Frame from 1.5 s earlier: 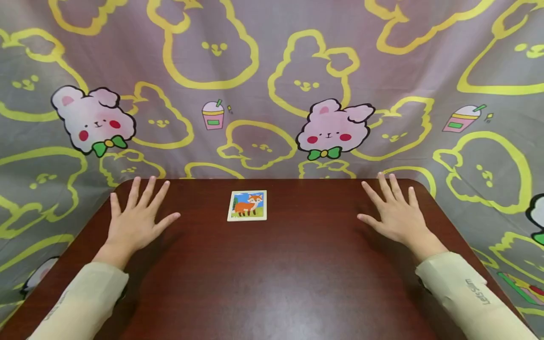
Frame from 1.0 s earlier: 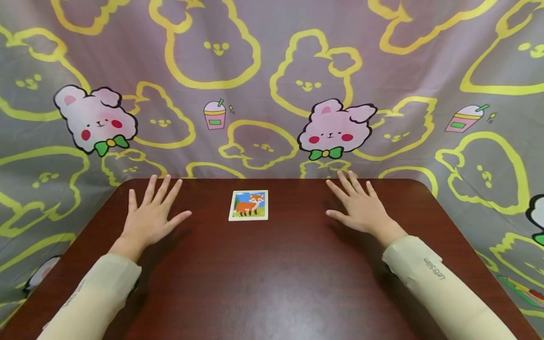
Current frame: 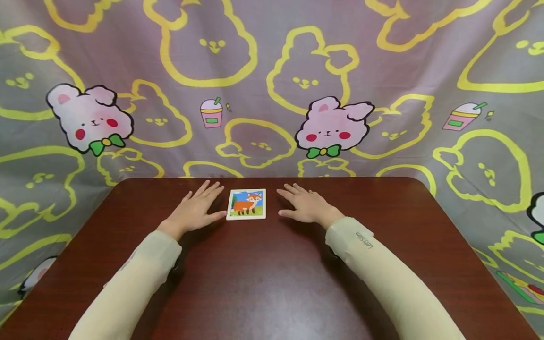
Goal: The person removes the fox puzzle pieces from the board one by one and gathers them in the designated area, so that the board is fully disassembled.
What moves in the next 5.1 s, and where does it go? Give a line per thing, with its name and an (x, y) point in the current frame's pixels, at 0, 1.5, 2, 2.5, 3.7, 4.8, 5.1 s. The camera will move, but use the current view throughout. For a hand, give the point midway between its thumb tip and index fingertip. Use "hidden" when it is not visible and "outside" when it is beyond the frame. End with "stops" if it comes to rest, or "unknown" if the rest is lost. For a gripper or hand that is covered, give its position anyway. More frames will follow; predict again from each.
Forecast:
wooden fox puzzle board: (246, 204) (249, 205) (254, 208) (261, 212) (275, 226) (284, 244) (286, 250)
blue and green puzzle piece: (238, 195) (240, 197) (245, 200) (250, 205) (264, 216) (271, 234) (273, 239)
blue puzzle piece with fox ear: (247, 195) (250, 196) (254, 199) (261, 204) (274, 215) (283, 233) (286, 238)
fox head puzzle piece: (258, 195) (259, 196) (264, 199) (271, 204) (285, 216) (295, 234) (298, 239)
orange fox body puzzle piece: (237, 204) (239, 206) (244, 209) (250, 214) (264, 227) (271, 245) (273, 251)
left hand: (224, 199) (234, 205) (240, 209) (246, 214) (258, 228) (266, 247) (268, 253)
right hand: (278, 202) (260, 210) (268, 213) (276, 218) (290, 234) (302, 254) (304, 260)

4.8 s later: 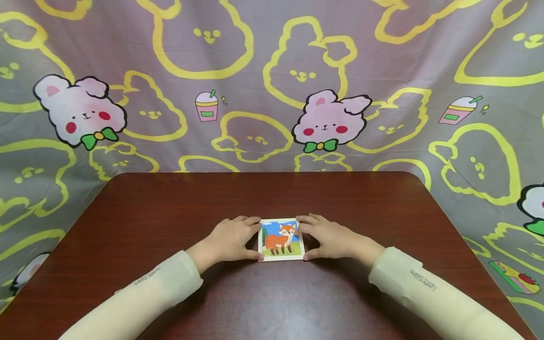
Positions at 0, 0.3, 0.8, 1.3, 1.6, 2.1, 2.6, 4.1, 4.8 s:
wooden fox puzzle board: (281, 239) (283, 245) (284, 252) stops
blue and green puzzle piece: (269, 229) (270, 234) stops
blue puzzle piece with fox ear: (280, 228) (283, 233) (284, 238) stops
fox head puzzle piece: (292, 229) (295, 234) (296, 239) hidden hidden hidden hidden hidden hidden
orange fox body puzzle piece: (269, 240) (270, 246) (272, 252) stops
right hand: (299, 248) (301, 254) (302, 256) (279, 238) (272, 240) (273, 239) (273, 238) (268, 238) (267, 235)

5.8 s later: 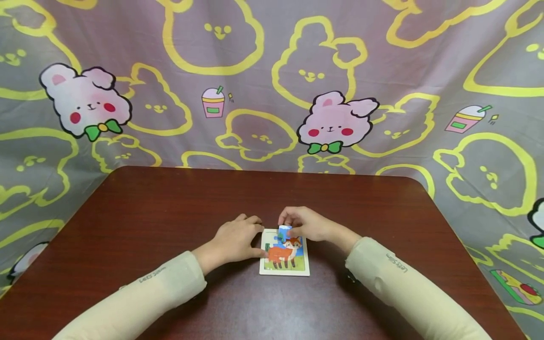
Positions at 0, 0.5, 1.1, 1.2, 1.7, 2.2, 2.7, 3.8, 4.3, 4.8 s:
blue and green puzzle piece: (285, 232) (299, 228) (314, 221) (316, 221) (317, 219) stops
right hand: (282, 230) (297, 225) (312, 219) (313, 218) (315, 217) (315, 216) (307, 216) (281, 240) stops

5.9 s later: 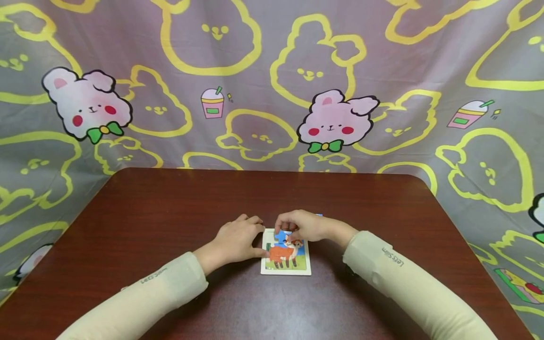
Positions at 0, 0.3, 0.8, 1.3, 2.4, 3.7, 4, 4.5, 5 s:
blue puzzle piece with fox ear: (284, 236) (284, 237) (289, 236) (294, 234) (323, 221) (333, 217) stops
right hand: (282, 238) (282, 239) (287, 237) (292, 234) (321, 220) (333, 215) (334, 215) (318, 218) (297, 237)

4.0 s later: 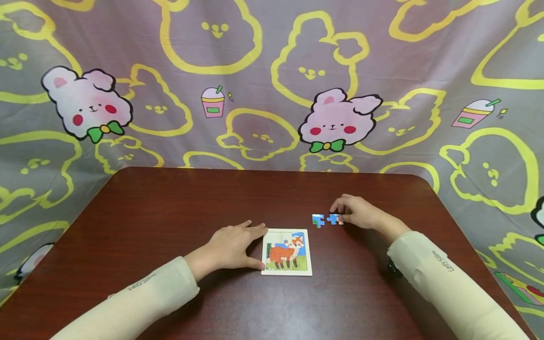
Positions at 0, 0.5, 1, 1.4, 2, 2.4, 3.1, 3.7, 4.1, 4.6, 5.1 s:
fox head puzzle piece: (298, 239) (298, 239) (298, 239) (298, 239) (299, 237) (299, 237) (299, 237) (299, 236) (307, 234) (323, 227) (340, 220)
right hand: (336, 216) (320, 219) (298, 238) (296, 243) (296, 244) (295, 243) (294, 245) (295, 242) (302, 240) (317, 231) (337, 222)

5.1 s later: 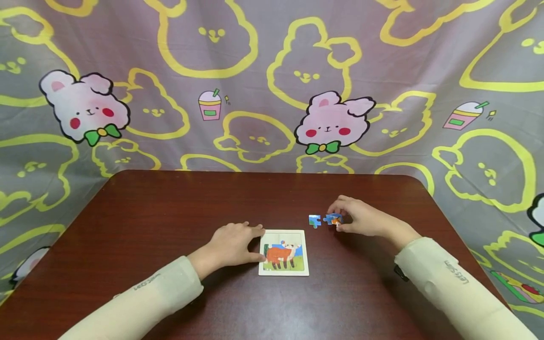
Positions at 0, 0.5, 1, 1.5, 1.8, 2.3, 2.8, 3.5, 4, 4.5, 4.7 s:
fox head puzzle piece: (336, 220) (349, 217) stops
right hand: (332, 222) (345, 219) (346, 220) (346, 221) (346, 222) (332, 222) (300, 235) (276, 250) stops

